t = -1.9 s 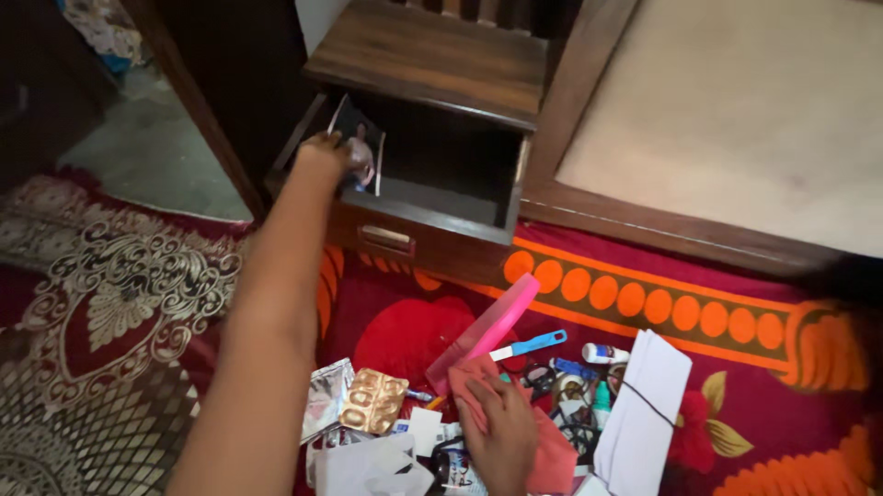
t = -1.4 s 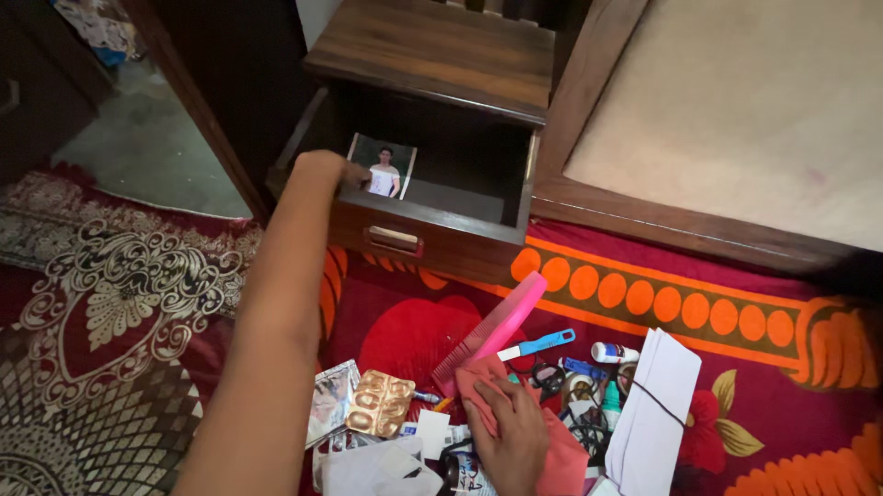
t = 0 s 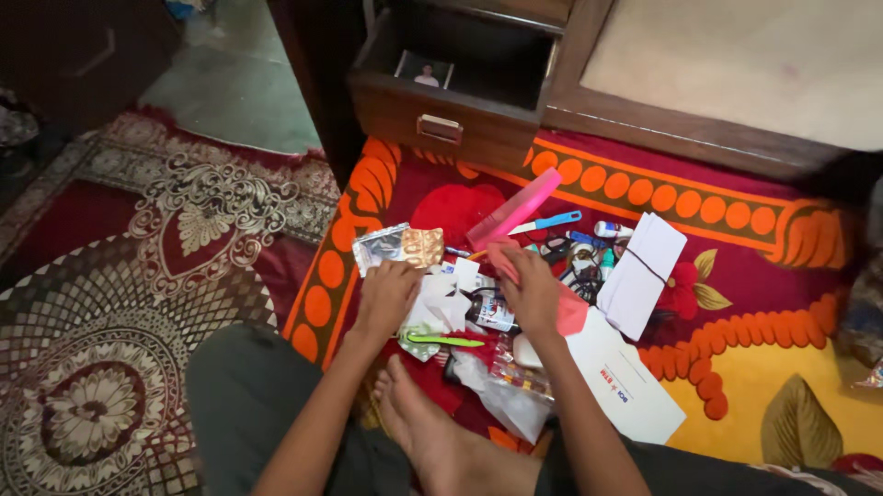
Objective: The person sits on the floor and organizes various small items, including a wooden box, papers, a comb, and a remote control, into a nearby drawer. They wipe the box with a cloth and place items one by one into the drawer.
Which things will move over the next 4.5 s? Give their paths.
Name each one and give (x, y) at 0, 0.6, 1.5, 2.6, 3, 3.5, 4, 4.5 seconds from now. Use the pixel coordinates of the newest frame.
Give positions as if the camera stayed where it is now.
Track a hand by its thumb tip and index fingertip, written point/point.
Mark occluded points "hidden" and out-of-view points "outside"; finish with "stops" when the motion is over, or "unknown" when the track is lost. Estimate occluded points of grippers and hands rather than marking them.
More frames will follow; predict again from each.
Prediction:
coral red cloth: (545, 289) (551, 312) (550, 315) (504, 320) (513, 324) (514, 320) (519, 305) (519, 308)
large pink comb: (515, 209) (515, 209) (515, 209) (515, 209) (515, 209) (515, 209) (515, 209) (525, 193)
tiny dark trinket: hidden hidden hidden (471, 289) (442, 241) (484, 61) hidden hidden
left hand: (422, 287)/(421, 273) (441, 309)/(440, 289) (454, 286)/(450, 280) (465, 285)/(468, 286) (441, 224)/(437, 218) (485, 67)/(486, 51) (500, 88)/(502, 78) (501, 207)/(499, 173)
right hand: (500, 276)/(505, 248) (509, 310)/(521, 277) (515, 307)/(533, 274) (496, 296)/(506, 276) (514, 292)/(521, 276) (522, 293)/(523, 275) (531, 280)/(527, 266) (530, 278)/(528, 263)

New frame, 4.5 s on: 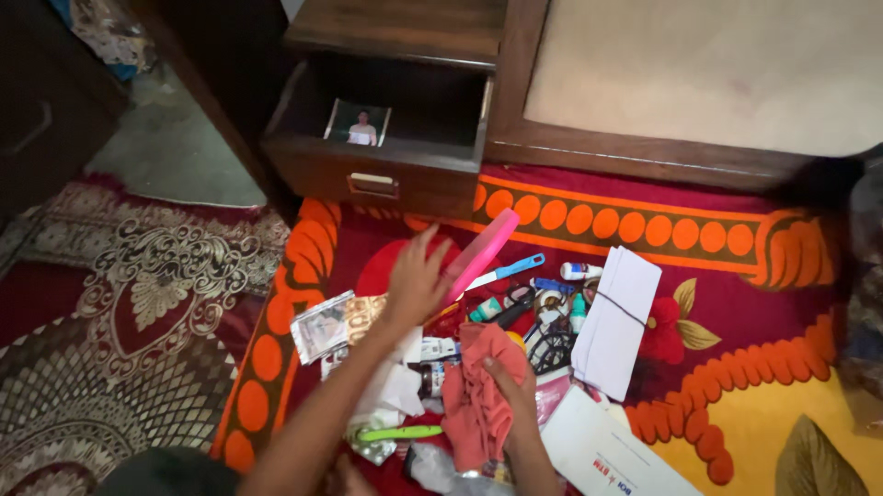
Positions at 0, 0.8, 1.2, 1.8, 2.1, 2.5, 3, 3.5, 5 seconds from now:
coral red cloth: (479, 395) (472, 399) (478, 410) (475, 435) (460, 432) (459, 430) (478, 442) (472, 428) (499, 388)
large pink comb: (477, 256) (477, 363) (476, 376) (431, 337) (451, 351) (451, 347) (452, 344) (454, 357) (416, 118)
left hand: (451, 278)/(445, 242) (436, 403)/(450, 383) (431, 404)/(448, 388) (411, 398)/(405, 361) (410, 404)/(418, 376) (407, 403)/(416, 377) (406, 402)/(414, 378) (415, 409)/(422, 385) (417, 164)/(399, 121)
right hand: (486, 361)/(486, 339) (474, 383)/(477, 352) (491, 385)/(498, 346) (432, 426)/(401, 392) (465, 401)/(452, 364) (448, 402)/(451, 359) (429, 426)/(416, 384) (477, 390)/(477, 356) (496, 375)/(510, 353)

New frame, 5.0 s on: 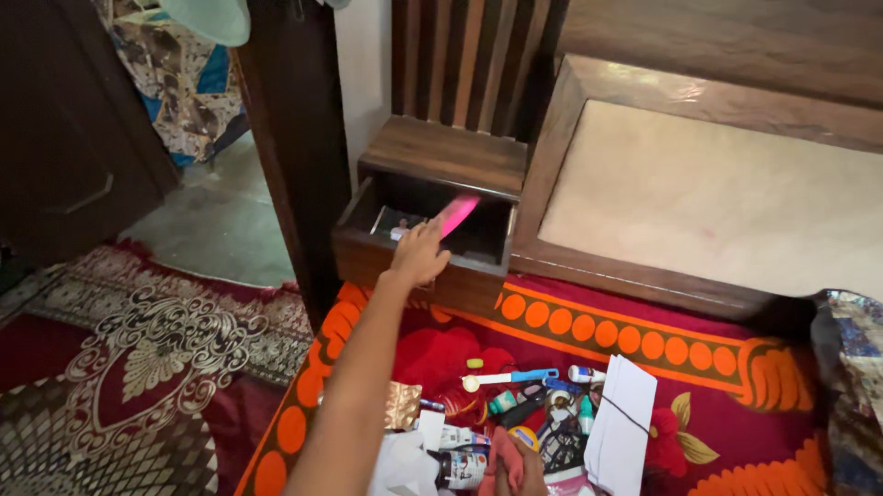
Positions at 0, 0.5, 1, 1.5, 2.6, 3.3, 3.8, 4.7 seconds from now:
coral red cloth: (502, 464) (495, 476) (489, 482) (507, 466) (496, 460) (497, 459) (491, 449) (502, 453)
large pink comb: (453, 216) (473, 250) stops
red and orange comb: (464, 406) (464, 406) (464, 406) (464, 406) (464, 406) (456, 395) (469, 380) (490, 396)
left hand: (448, 251)/(438, 217) (416, 350)/(433, 316) (400, 352)/(407, 338) (431, 399)/(435, 377) (433, 426)/(441, 405) (439, 413)/(440, 403) (470, 390)/(478, 382) (477, 407)/(484, 394)
right hand: (500, 450)/(514, 428) (502, 449)/(512, 428) (495, 447)/(502, 423) (506, 427)/(510, 406) (499, 427)/(520, 407) (500, 424)/(520, 403) (534, 408)/(509, 389) (522, 409)/(516, 393)

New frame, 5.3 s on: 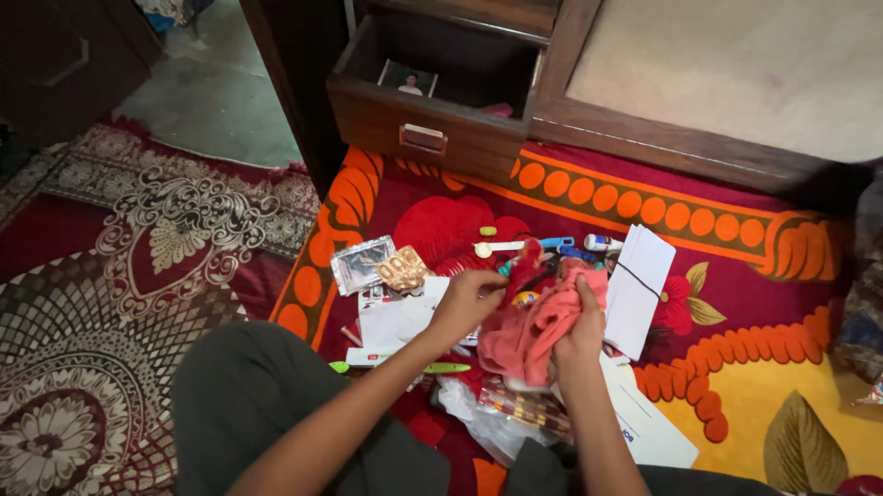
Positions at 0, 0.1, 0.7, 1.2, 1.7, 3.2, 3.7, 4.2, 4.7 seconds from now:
coral red cloth: (535, 327) (534, 327) (494, 330) (494, 333) (497, 328) (506, 346) stops
red and orange comb: (523, 266) (506, 257) (499, 92) hidden hidden hidden hidden hidden hidden
small yellow-green piece: (487, 230) (487, 230) (487, 230) (488, 238) hidden (484, 103) hidden hidden hidden
left hand: (501, 295)/(505, 281) (491, 279)/(492, 265) (487, 101)/(485, 87) (482, 248)/(477, 233) (485, 291)/(486, 274) (486, 114)/(477, 108) (479, 215)/(471, 210) (489, 263)/(485, 255) (489, 292)/(486, 294)
right hand: (580, 279)/(576, 273) (566, 281)/(570, 271) (483, 306)/(504, 282) (487, 304)/(507, 282) (495, 301)/(517, 281) (513, 312)/(524, 299) (508, 306)/(522, 292) stops

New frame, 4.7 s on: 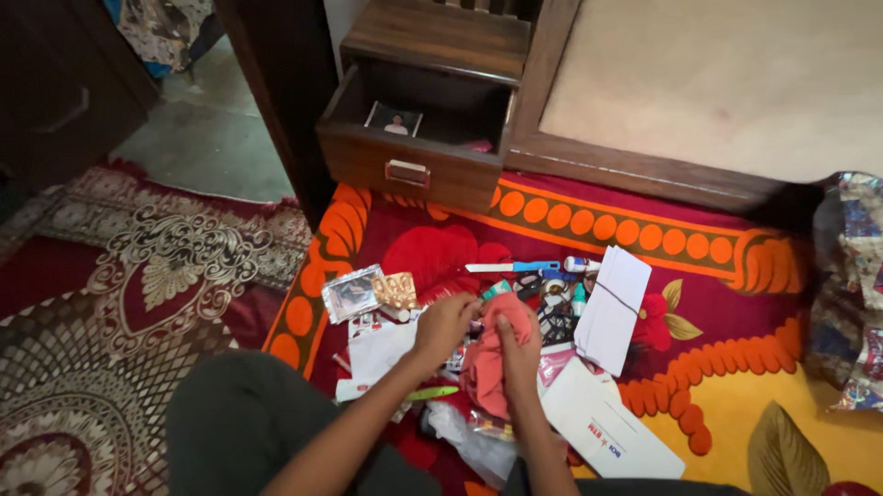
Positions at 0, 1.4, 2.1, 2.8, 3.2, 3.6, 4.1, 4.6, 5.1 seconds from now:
small round cream disc: hidden (466, 327) (473, 325) (466, 316) (468, 231) (470, 138) (460, 142) (461, 143) hidden
left hand: (476, 305)/(474, 307) (469, 330)/(466, 330) (469, 329)/(467, 327) (466, 323)/(463, 322) (471, 299)/(463, 303) (461, 142)/(458, 146) (446, 153)/(448, 149) (445, 164)/(452, 150) (438, 192)/(441, 159)
right hand: (500, 318)/(506, 305) (477, 330)/(482, 314) (494, 317)/(491, 314) (479, 326)/(484, 310) (497, 316)/(499, 302) (488, 308)/(493, 297) (490, 298)/(492, 289) stops

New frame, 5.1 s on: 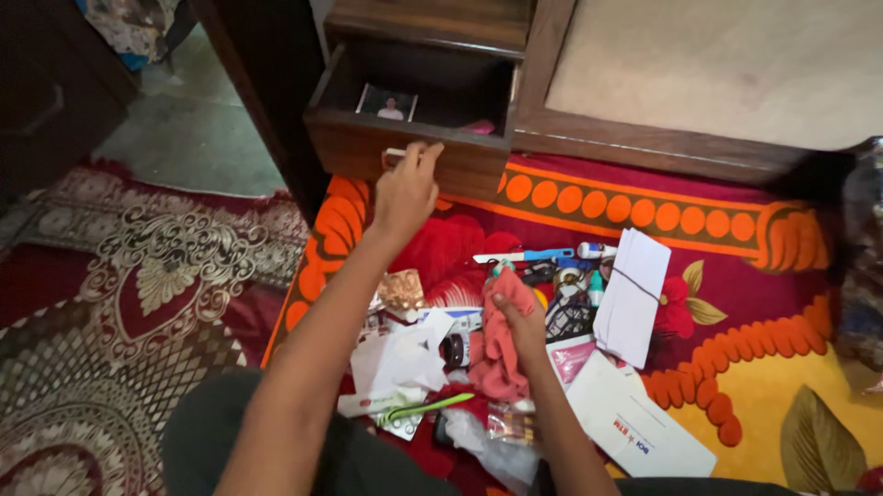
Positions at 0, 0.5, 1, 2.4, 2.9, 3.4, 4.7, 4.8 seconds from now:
coral red cloth: (499, 338) (495, 338) (493, 347) (491, 361) (491, 364) (485, 362) (480, 354) (481, 354)
gold blister pack: (400, 291) (408, 288) (456, 300) (491, 306) (485, 304) (476, 296) (473, 309) (472, 307)
left hand: (434, 180)/(436, 143) (401, 293)/(390, 277) (452, 297)/(448, 288) (474, 328)/(492, 301) (472, 309)/(472, 285) (466, 298)/(470, 293) (470, 321)/(476, 323) (469, 319)/(469, 326)
right hand: (497, 296)/(500, 282) (493, 300)/(494, 292) (494, 312)/(511, 299) (521, 314)/(500, 304) (499, 315)/(497, 303) (508, 308)/(506, 300) (494, 325)/(504, 306) (494, 324)/(505, 308)

